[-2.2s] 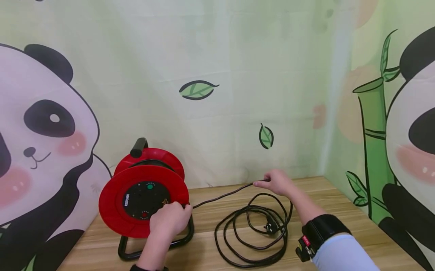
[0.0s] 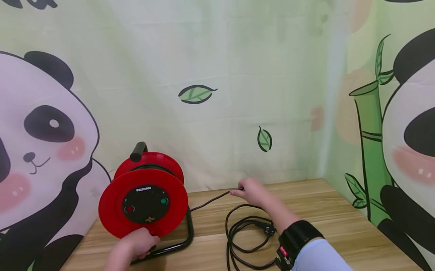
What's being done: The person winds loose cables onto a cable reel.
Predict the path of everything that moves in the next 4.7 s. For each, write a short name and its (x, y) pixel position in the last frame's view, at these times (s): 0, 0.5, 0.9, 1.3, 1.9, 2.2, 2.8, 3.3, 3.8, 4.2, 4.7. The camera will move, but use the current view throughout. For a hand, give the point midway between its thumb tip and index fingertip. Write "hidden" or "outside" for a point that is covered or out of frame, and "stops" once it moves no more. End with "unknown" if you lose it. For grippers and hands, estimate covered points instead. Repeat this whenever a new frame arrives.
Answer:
black power cable with plug: (248, 232) (238, 235) (229, 237) (221, 241) (214, 244) (213, 244) (220, 242) (236, 240) (257, 235) (275, 226) (275, 224)
left hand: (158, 236) (142, 237) (132, 231) (122, 224) (123, 205) (121, 205) (120, 207) (120, 210) stops
right hand: (233, 190) (221, 192) (212, 194) (203, 196) (191, 202) (191, 203) (207, 206) (225, 199) (244, 195) (263, 185) (264, 186)

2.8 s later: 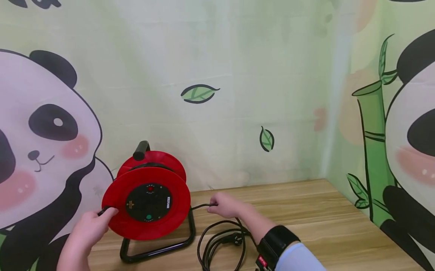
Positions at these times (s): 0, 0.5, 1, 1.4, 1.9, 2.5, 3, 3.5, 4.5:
black power cable with plug: (222, 241) (238, 239) (259, 234) (277, 225) (277, 223) (274, 225) (265, 229) (258, 232) (242, 237)
left hand: (123, 206) (122, 209) (122, 209) (122, 209) (122, 210) (118, 194) (122, 187) (130, 184) (158, 179)
right hand: (209, 205) (227, 198) (246, 194) (265, 185) (266, 185) (261, 187) (251, 189) (244, 190) (227, 195)

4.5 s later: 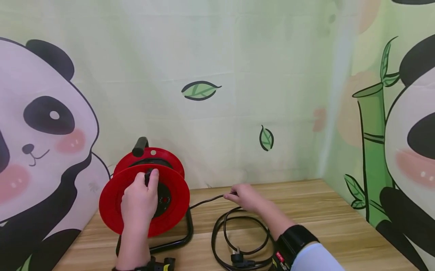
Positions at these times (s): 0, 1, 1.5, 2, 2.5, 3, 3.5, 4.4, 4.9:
black power cable with plug: (241, 236) (217, 244) (213, 246) (212, 246) (222, 241) (238, 237) (247, 233) (278, 223) (286, 223)
left hand: (157, 177) (185, 194) (187, 199) (186, 200) (186, 202) stops
right hand: (226, 194) (200, 202) (195, 206) (196, 207) (211, 206) (227, 200) (235, 199) (269, 186) (272, 186)

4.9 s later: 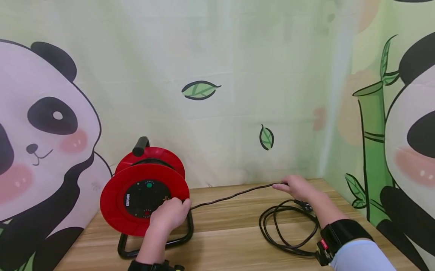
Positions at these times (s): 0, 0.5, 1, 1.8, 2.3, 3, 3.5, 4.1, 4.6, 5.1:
black power cable with plug: (285, 222) (285, 222) (283, 223) (273, 224) (267, 224) (254, 229) (247, 232) (235, 236) (230, 237) (230, 237)
left hand: (185, 203) (185, 203) (185, 210) (171, 226) (158, 229) (135, 227) (124, 220) (118, 196) stops
right hand: (272, 185) (270, 185) (265, 185) (247, 187) (238, 189) (221, 194) (211, 197) (198, 204) (195, 208) (208, 205)

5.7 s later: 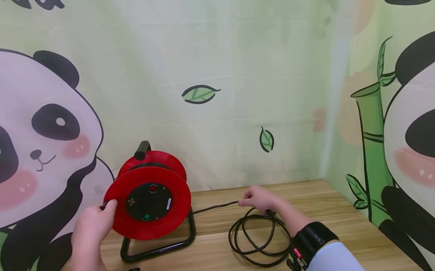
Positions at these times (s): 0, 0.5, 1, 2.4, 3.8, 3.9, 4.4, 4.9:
black power cable with plug: (257, 233) (279, 221) (282, 216) (267, 220) (240, 227) (238, 228) (227, 234) (222, 241)
left hand: (119, 200) (118, 202) (118, 201) (131, 183) (171, 181) (175, 183) (185, 192) (186, 206)
right hand: (241, 199) (267, 188) (274, 185) (257, 193) (230, 199) (227, 199) (216, 204) (203, 210)

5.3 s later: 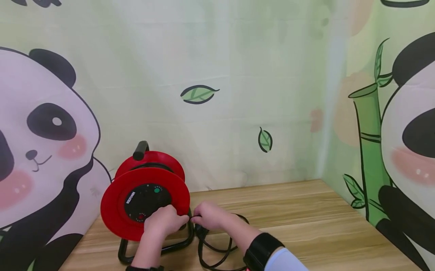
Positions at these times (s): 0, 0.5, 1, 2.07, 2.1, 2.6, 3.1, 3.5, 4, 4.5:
black power cable with plug: (219, 244) (218, 245) (224, 236) (255, 232) (256, 232) (270, 229) (270, 229) (266, 231) (258, 235) (250, 237)
left hand: (182, 215) (181, 216) (181, 216) (180, 217) (180, 217) (180, 217) (180, 217) (176, 223) (169, 229) (157, 234)
right hand: (195, 216) (196, 216) (209, 209) (251, 186) (251, 186) (259, 183) (259, 182) (252, 186) (244, 188) (236, 190)

